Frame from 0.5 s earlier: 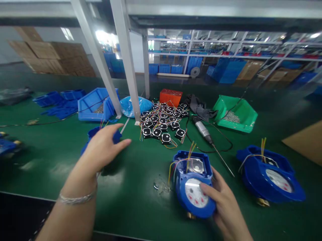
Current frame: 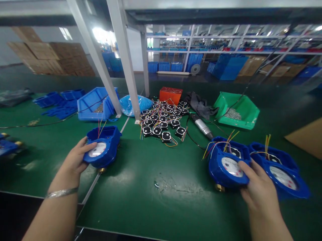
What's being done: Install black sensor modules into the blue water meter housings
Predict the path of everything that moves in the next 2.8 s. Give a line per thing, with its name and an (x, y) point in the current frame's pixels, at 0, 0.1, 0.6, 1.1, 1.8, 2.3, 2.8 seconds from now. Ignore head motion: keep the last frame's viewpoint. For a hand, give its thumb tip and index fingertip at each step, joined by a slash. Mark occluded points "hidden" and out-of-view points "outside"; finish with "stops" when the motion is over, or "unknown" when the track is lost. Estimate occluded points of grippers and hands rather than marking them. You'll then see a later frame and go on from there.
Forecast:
blue water meter: (210, 175) (213, 173) (230, 164) stops
blue water meter: (103, 147) (110, 150) (151, 173) (163, 175) (164, 176) (168, 178) (168, 185)
blue-handled cutting pliers: hidden hidden hidden hidden hidden (147, 159) (150, 149)

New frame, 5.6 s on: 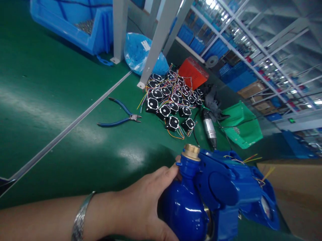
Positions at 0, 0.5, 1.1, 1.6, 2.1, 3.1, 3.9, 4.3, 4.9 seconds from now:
blue water meter: (204, 197) (209, 201) (179, 184) (172, 183) (173, 184) (183, 192) (177, 188) stops
black sensor module with wires: (189, 125) (189, 125) (189, 125) (189, 125) (189, 125) (197, 126) (226, 153) (203, 159) (193, 162)
left hand: outside/(186, 164) outside/(188, 170) (165, 153)/(164, 151) (177, 164)/(166, 138) (173, 165)/(166, 139) (173, 154)/(168, 122) (191, 155)/(170, 150) (174, 151)/(172, 157) (165, 161)/(165, 167)

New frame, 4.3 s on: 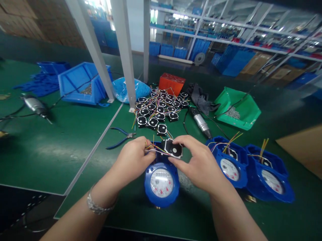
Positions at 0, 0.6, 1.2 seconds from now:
black sensor module with wires: (173, 149) (167, 153) (166, 154)
left hand: (151, 149)/(151, 154) (143, 158)/(145, 162) (146, 158)/(147, 162)
right hand: (172, 156)/(172, 144) (169, 160)/(164, 152) (168, 160)/(163, 153)

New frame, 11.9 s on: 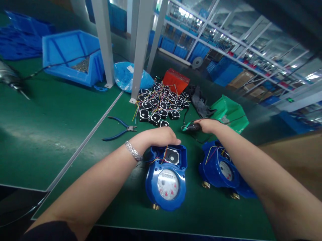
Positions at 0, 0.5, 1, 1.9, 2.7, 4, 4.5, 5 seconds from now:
blue water meter: (167, 177) (167, 177) (165, 175) (175, 149) (180, 151) (178, 150) (175, 150) (176, 152)
left hand: (181, 143)/(170, 145) (182, 141)/(175, 146) (150, 143)/(146, 140) (171, 159)/(161, 141) (170, 165)/(161, 145) (167, 157)/(162, 144) (167, 154)/(161, 144) (168, 154)/(166, 147)
right hand: (202, 130)/(194, 126) (204, 137)/(201, 130) (180, 176)/(177, 157) (179, 158)/(172, 143) (187, 166)/(179, 154) (182, 164)/(173, 145) (182, 162)/(175, 142) (178, 168)/(173, 147)

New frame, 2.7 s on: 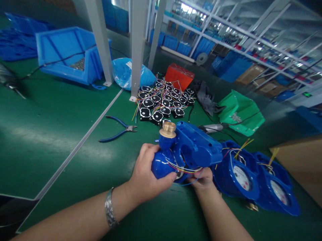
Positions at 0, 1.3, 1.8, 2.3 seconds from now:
left hand: (173, 171)/(162, 147) (170, 161)/(164, 146) (169, 158)/(163, 145) (171, 158)/(169, 149)
right hand: (194, 172)/(184, 157) (187, 170)/(177, 146) (187, 168)/(179, 144) (183, 175)/(176, 149)

